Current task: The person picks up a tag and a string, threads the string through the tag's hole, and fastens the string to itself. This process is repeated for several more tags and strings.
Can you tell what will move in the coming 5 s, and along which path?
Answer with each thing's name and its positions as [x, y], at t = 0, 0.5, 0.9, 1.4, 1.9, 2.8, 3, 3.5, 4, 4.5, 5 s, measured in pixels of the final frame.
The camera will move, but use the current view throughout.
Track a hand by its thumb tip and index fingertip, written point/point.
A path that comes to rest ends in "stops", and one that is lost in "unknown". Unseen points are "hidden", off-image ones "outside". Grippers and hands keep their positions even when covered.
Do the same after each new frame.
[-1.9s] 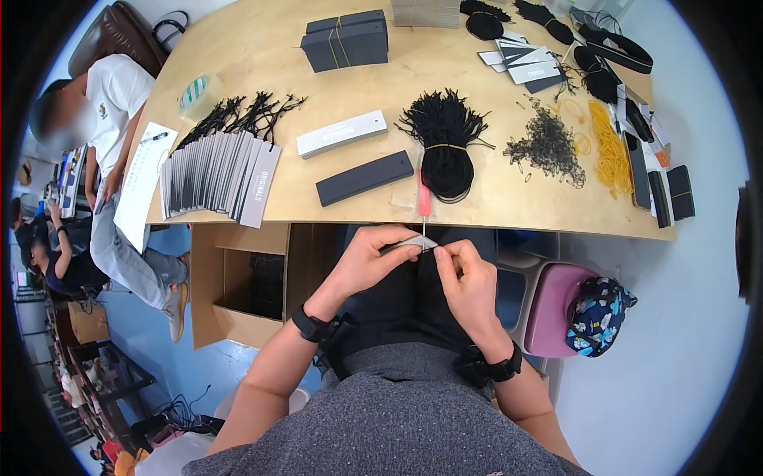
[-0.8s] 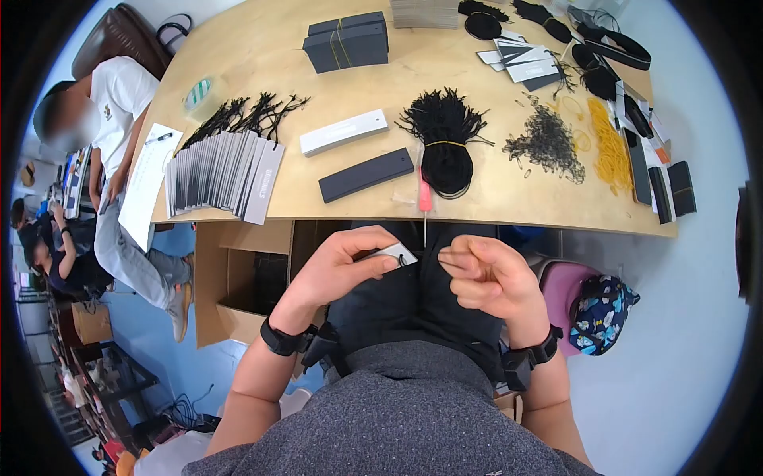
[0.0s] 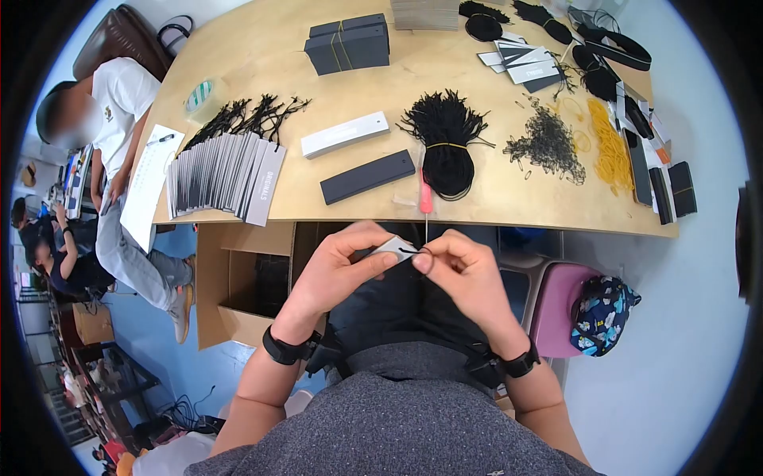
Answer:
light gray hang tag: [384, 253] [391, 278] [317, 192] [271, 172] [268, 184] stops
black string: [414, 251] [453, 265] [377, 147] [281, 123] [282, 123] hidden hidden hidden hidden hidden hidden
black string: hidden hidden hidden [454, 197] [436, 203] [434, 245] [432, 245] [419, 221] [429, 253] [437, 240] [436, 241]
left hand: [394, 260]/[402, 244] [391, 286]/[412, 255] [315, 186]/[322, 138] [266, 178]/[267, 142] [408, 212]/[425, 210] [423, 248]/[439, 247] [427, 262]/[442, 258] [406, 242]/[430, 242] [419, 268]/[435, 267] [426, 240]/[430, 237] [423, 242]/[427, 241]
right hand: [419, 260]/[421, 258] [502, 231]/[500, 245] [495, 212]/[463, 198] [463, 216]/[463, 203] [445, 215]/[450, 208] [450, 245]/[453, 230] [457, 233]/[452, 227] [436, 266]/[449, 248] [449, 237]/[447, 234] stops

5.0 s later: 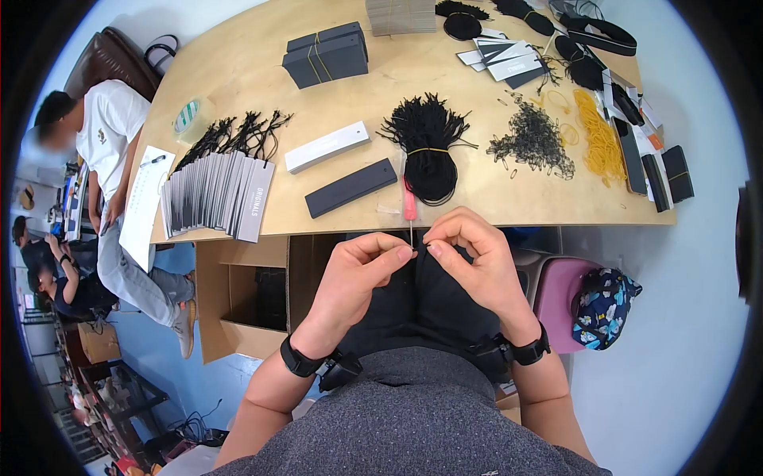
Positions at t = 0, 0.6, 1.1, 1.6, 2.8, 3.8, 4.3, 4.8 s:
black string: [418, 249] [398, 241] [402, 231] [407, 240] hidden [406, 244] [408, 250] [405, 251]
small black safety pin: hidden [511, 174] [431, 241] [414, 237] [418, 244] [409, 246] [412, 251] [411, 254]
left hand: [405, 251]/[410, 249] [394, 242]/[394, 238] [393, 237]/[393, 233] [393, 246]/[394, 239] unknown
right hand: [433, 247]/[431, 237] [521, 177]/[522, 172] [434, 239]/[441, 227] [427, 229]/[434, 228] [432, 235]/[435, 230] [416, 251]/[424, 235] [424, 259]/[429, 248] [416, 262]/[423, 257]

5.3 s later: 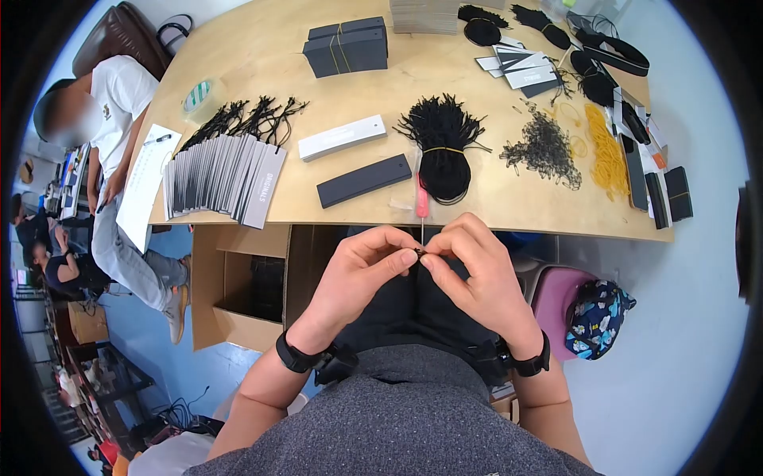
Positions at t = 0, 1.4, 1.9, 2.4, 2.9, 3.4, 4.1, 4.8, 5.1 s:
black string: [420, 253] [410, 254] [408, 246] [413, 249] [428, 246] [453, 245] [437, 265] [438, 283] [436, 291]
light gray hang tag: [341, 136] [341, 136] [341, 136] [341, 136] [341, 136] [341, 136] [360, 127] [378, 167] [395, 254]
dark gray hang tag: [364, 178] [364, 178] [364, 178] [364, 178] [364, 178] [364, 178] [364, 178] [385, 176] [387, 197]
left hand: [411, 252]/[418, 248] [401, 257]/[402, 252] [399, 249]/[403, 248] [404, 254]/[412, 246] [402, 254]/[417, 246] [394, 261]/[403, 239] [364, 133]/[361, 111] [384, 175]/[380, 152] [404, 263]/[407, 234]
right hand: [428, 266]/[433, 248] [423, 260]/[427, 249] [419, 254]/[424, 244] [427, 249]/[431, 243] [445, 249]/[449, 244] [486, 249]/[488, 220] [444, 265]/[446, 267] [444, 286]/[448, 286] [444, 293]/[447, 294]

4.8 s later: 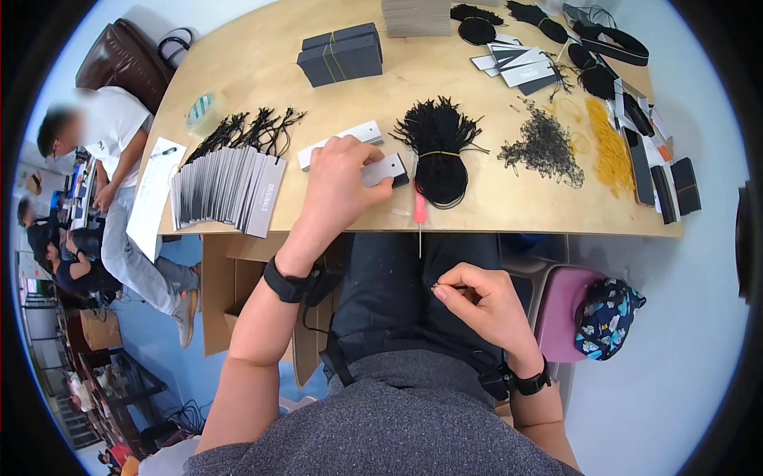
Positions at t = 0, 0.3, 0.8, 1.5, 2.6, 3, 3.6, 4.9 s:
black string: [434, 288] [433, 296] [418, 260] [426, 281] [410, 272] [413, 282] [402, 288] [284, 113]
light gray hang tag: [373, 174] [392, 260] [400, 257] [403, 281] [389, 279] [387, 281] [386, 277] [263, 173]
dark gray hang tag: [380, 183] [383, 204] [388, 239] [394, 286] hidden hidden hidden hidden
left hand: [379, 181]/[374, 160] [401, 269]/[403, 240] [409, 264]/[412, 240] [411, 283]/[418, 274] [392, 286]/[403, 272] [391, 284]/[401, 273] [394, 283]/[402, 273] [261, 155]/[264, 113]
right hand: [440, 291]/[445, 291] [440, 298]/[444, 299] [426, 265]/[424, 266] [427, 290]/[417, 303] [420, 275]/[420, 265] [432, 265]/[429, 290] [404, 298]/[405, 285] [464, 269]/[433, 244]

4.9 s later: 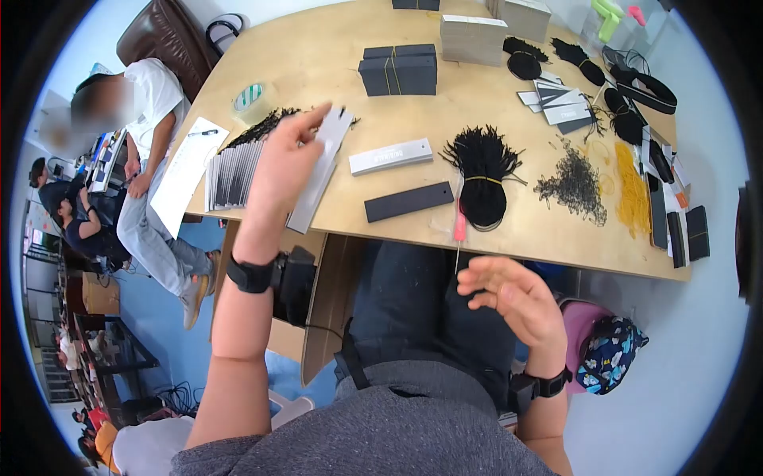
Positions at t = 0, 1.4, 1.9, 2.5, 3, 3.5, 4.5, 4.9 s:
light gray hang tag: [318, 170] [317, 191] stops
black string: hidden hidden hidden hidden hidden [487, 210] [448, 313] [468, 291]
left hand: [319, 152]/[328, 112] [266, 85]/[270, 50] [422, 265]/[441, 251] [440, 218]/[460, 201] [449, 258]/[465, 253] [471, 246]/[477, 196] [459, 248]/[474, 259] [447, 276]/[464, 290]
right hand: [502, 286]/[474, 262] [503, 282]/[494, 267] [490, 225]/[497, 217] [491, 217]/[496, 216] [491, 209]/[496, 209] [495, 210]/[500, 209] [441, 360]/[448, 354] [474, 294]/[473, 282]

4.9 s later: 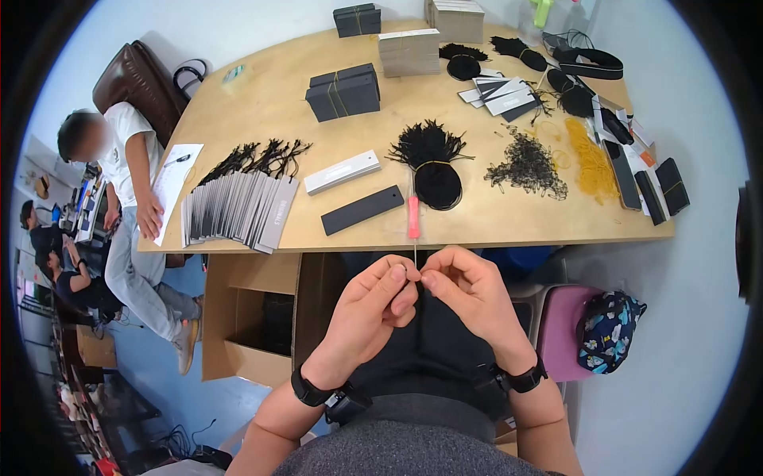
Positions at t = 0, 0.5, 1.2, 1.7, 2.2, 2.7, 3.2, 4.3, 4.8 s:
black string: [420, 276] [448, 255] [500, 255] [455, 242] [422, 231] [425, 242] [413, 252] [362, 242] [369, 248]
small black safety pin: hidden hidden hidden hidden [481, 198] [432, 239] [417, 255] hidden hidden
left hand: [394, 263]/[414, 274] [439, 252]/[451, 254] [492, 261]/[493, 256] [451, 245]/[450, 243] [414, 233]/[416, 234] [416, 246]/[420, 243] [406, 254]/[414, 252] [356, 249]/[362, 238] [362, 254]/[370, 248]
right hand: [427, 278]/[426, 269] [461, 261]/[465, 248] [507, 253]/[510, 253] [494, 217]/[494, 216] [484, 202]/[484, 208] [439, 234]/[438, 258] [426, 258]/[426, 243] [364, 252]/[373, 248] [382, 251]/[381, 238]

